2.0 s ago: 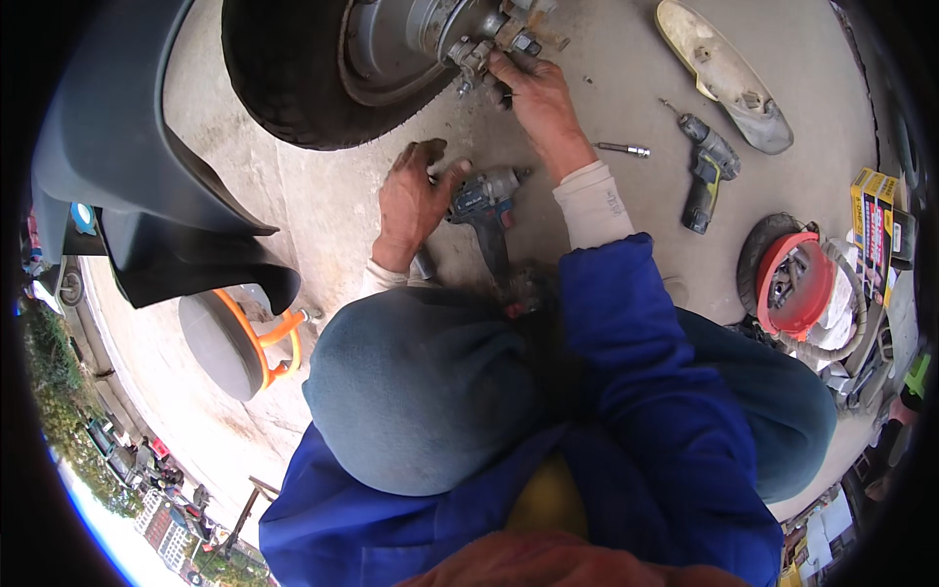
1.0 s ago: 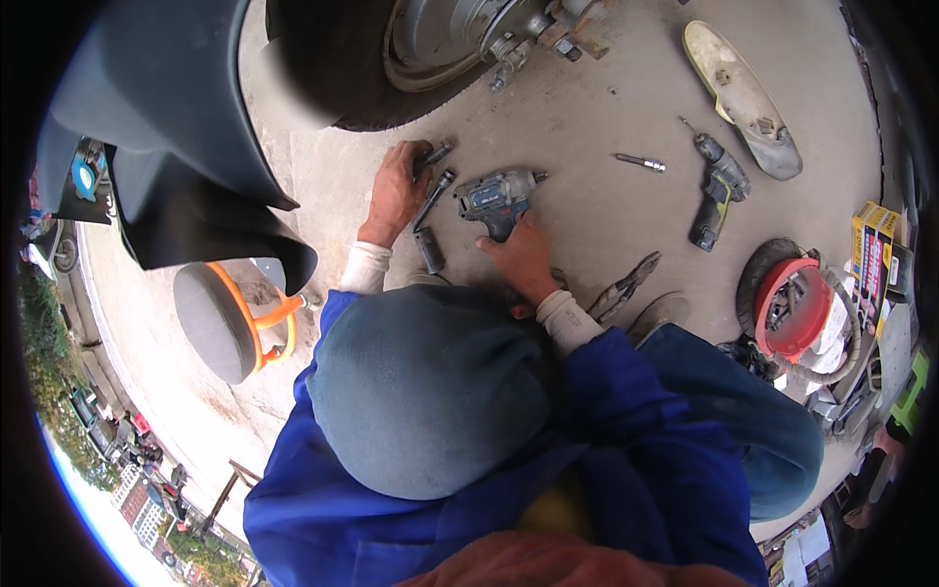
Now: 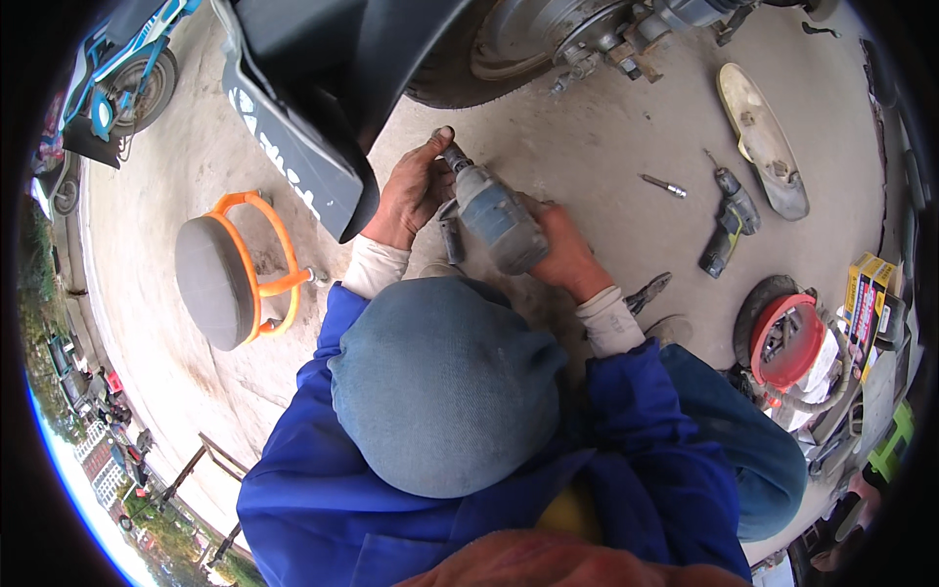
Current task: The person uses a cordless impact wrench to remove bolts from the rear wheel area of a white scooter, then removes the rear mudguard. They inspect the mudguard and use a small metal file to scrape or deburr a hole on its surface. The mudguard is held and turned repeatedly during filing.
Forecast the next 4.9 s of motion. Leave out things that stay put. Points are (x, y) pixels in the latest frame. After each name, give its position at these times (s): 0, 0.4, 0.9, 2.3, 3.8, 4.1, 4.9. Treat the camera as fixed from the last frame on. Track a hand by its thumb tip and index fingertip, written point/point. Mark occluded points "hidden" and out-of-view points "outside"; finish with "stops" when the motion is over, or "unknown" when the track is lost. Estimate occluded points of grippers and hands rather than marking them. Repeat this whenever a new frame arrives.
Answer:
cordless impact wrench: (502, 223) (498, 230) (515, 226) (492, 174) (494, 198) (496, 198) (574, 235)
deep metal socket: (453, 154) (469, 138) (481, 131) (547, 96) (528, 127) (528, 125) hidden
left hand: (440, 131)/(453, 149) (474, 128)/(476, 147) (465, 133)/(495, 134) (500, 172)/(477, 139) (496, 115)/(458, 70) (490, 119)/(459, 99) (561, 94)/(539, 90)
right hand: (498, 245)/(498, 204) (526, 247)/(518, 204) (541, 247)/(533, 204) (478, 214)/(510, 175) (500, 230)/(518, 200) (498, 220)/(518, 199) (588, 176)/(599, 165)

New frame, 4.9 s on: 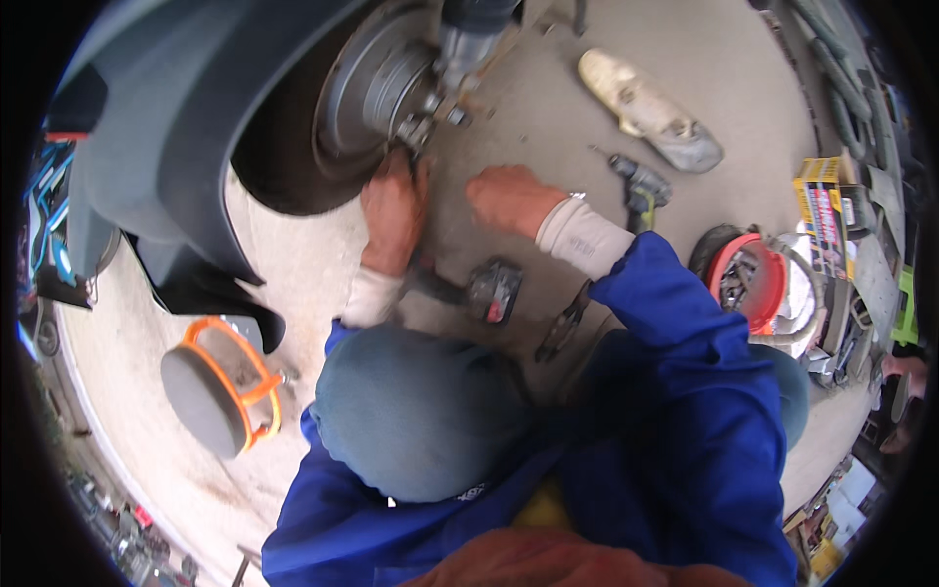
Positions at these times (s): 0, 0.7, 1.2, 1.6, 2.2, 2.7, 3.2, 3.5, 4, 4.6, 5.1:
left hand: (425, 159)/(407, 162) (399, 179)/(390, 175) (373, 169)/(371, 166) (383, 175)/(373, 165) (390, 243)/(389, 246) (262, 467)/(279, 472) unknown
right hand: (477, 219)/(485, 204) (601, 322)/(593, 286) (787, 248)/(798, 229) unknown

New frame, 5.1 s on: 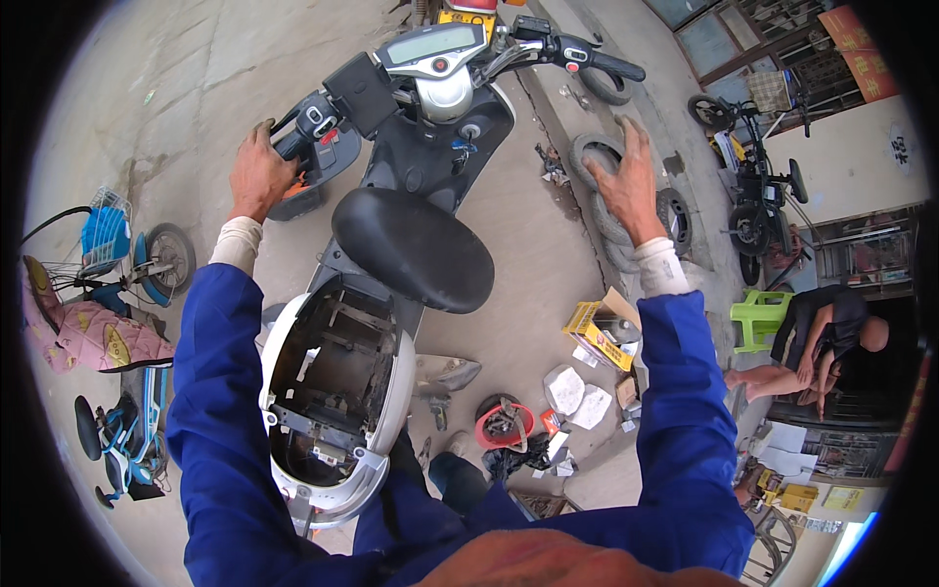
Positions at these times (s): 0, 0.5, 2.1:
left hand: (289, 153)/(271, 120) (283, 136)/(273, 105) (271, 127)/(255, 107)
right hand: (588, 157)/(622, 117) (594, 93)/(596, 73) (589, 84)/(596, 67)

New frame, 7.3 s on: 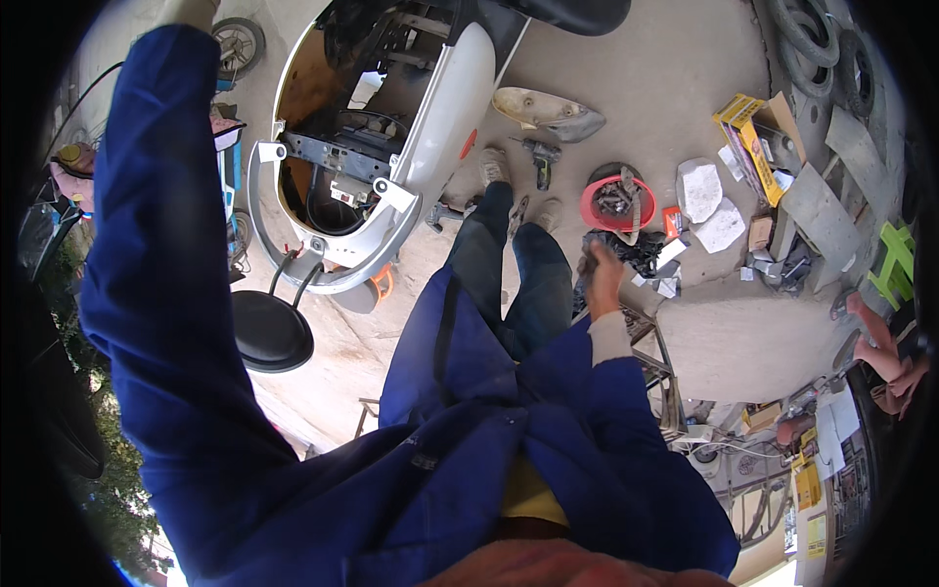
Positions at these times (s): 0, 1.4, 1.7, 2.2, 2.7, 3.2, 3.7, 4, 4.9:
white electric scooter: (396, 103) (340, 212) stops
right hand: (597, 239)/(592, 237) (476, 228)/(472, 231) (450, 199)/(451, 199) (433, 180)/(446, 160) (422, 177)/(436, 153) (423, 176)/(430, 155) stops

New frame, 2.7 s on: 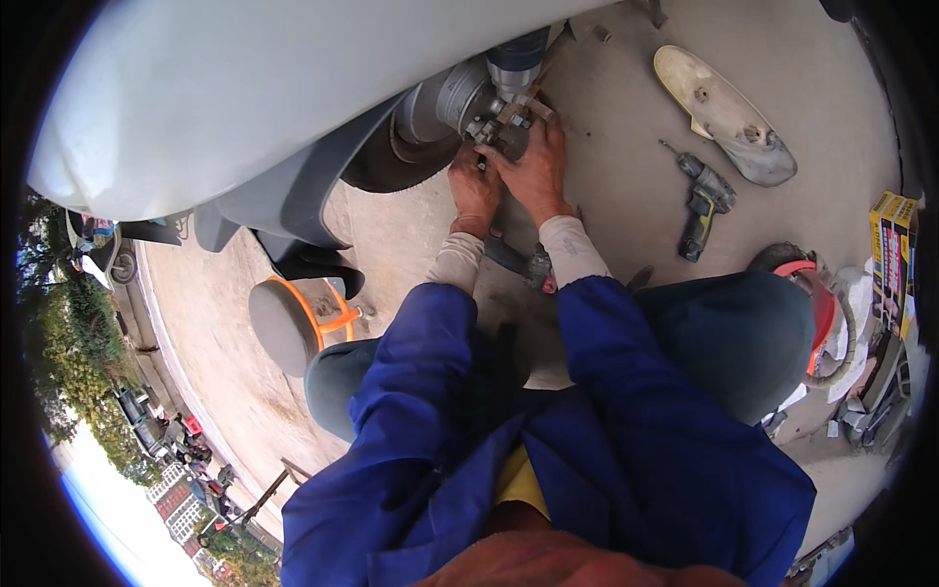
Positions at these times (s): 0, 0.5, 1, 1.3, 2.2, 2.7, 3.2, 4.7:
left hand: (492, 149)/(486, 143) (478, 153)/(485, 153) (479, 147)/(494, 158) (483, 151)/(485, 160) (484, 158)/(472, 158) (477, 158)/(480, 165) (481, 157)/(475, 160) (589, 151)/(585, 140)
right hand: (479, 147)/(526, 106) (482, 147)/(514, 104) (483, 146)/(514, 108) (485, 147)/(512, 104) (484, 148)/(511, 109) (480, 151)/(505, 108) (480, 148)/(507, 108) (683, 127)/(690, 116)

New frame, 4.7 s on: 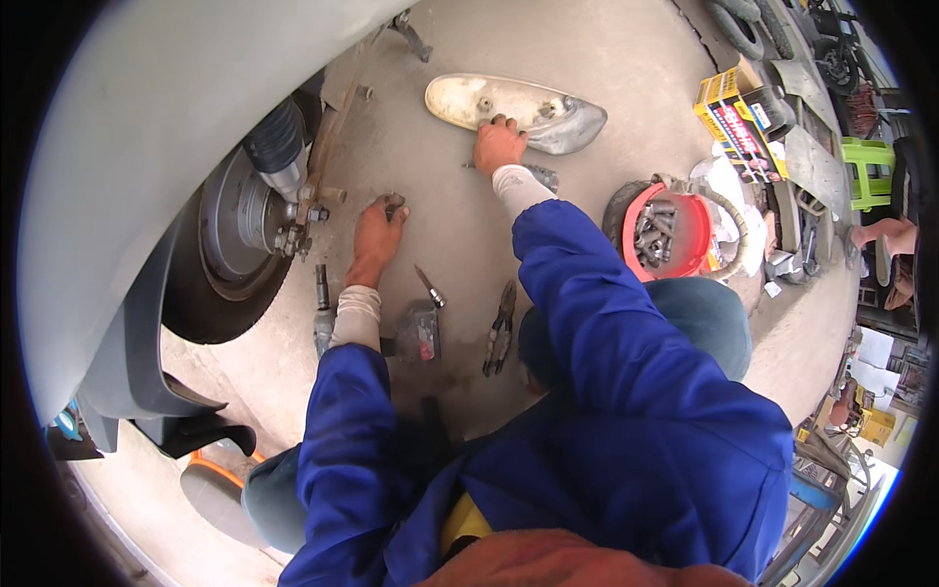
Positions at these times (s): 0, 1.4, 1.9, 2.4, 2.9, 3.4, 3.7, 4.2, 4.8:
silver plastic mudguard cover: (516, 113) (463, 163) (469, 185) (466, 174) (471, 167) (451, 155) (480, 128) (484, 129) (483, 117)
left hand: (404, 209)/(398, 201) (409, 148)/(397, 142) (381, 143)/(396, 134) (396, 144)/(402, 130) (393, 133)/(403, 126) (400, 125)/(411, 126) (408, 154)/(405, 140) (411, 165)/(403, 139) (410, 164)/(397, 132)
right hand: (483, 141)/(487, 129) (464, 83)/(451, 102) (465, 120)/(460, 105) (477, 130)/(461, 101) (493, 162)/(485, 146) (501, 178)/(490, 155) (510, 157)/(489, 137) (507, 163)/(490, 141) (509, 150)/(478, 115)

